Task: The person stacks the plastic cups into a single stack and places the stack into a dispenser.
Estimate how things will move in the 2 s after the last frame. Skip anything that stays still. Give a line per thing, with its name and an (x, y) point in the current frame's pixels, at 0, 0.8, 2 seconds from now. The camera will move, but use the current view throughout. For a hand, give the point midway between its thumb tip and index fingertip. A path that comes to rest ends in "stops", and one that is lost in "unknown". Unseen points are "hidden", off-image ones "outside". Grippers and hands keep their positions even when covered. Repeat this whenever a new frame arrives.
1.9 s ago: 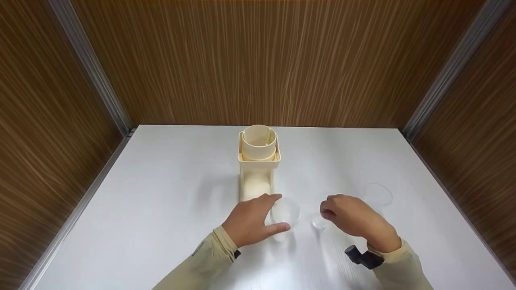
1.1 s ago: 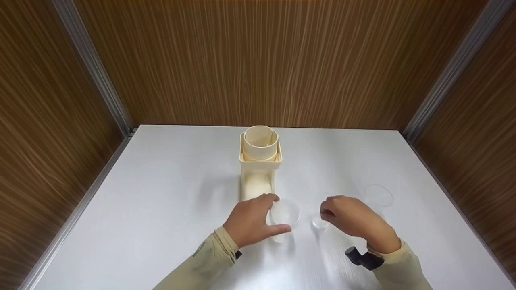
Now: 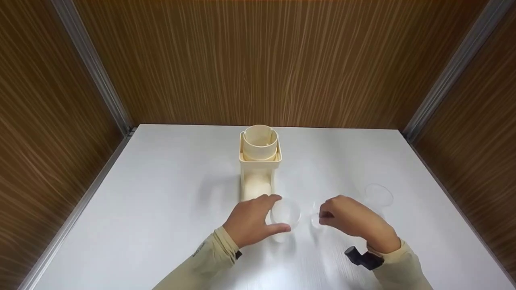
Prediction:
clear plastic cup: (322, 213) (317, 203) (306, 186)
right hand: (329, 221) (325, 205) (323, 196)

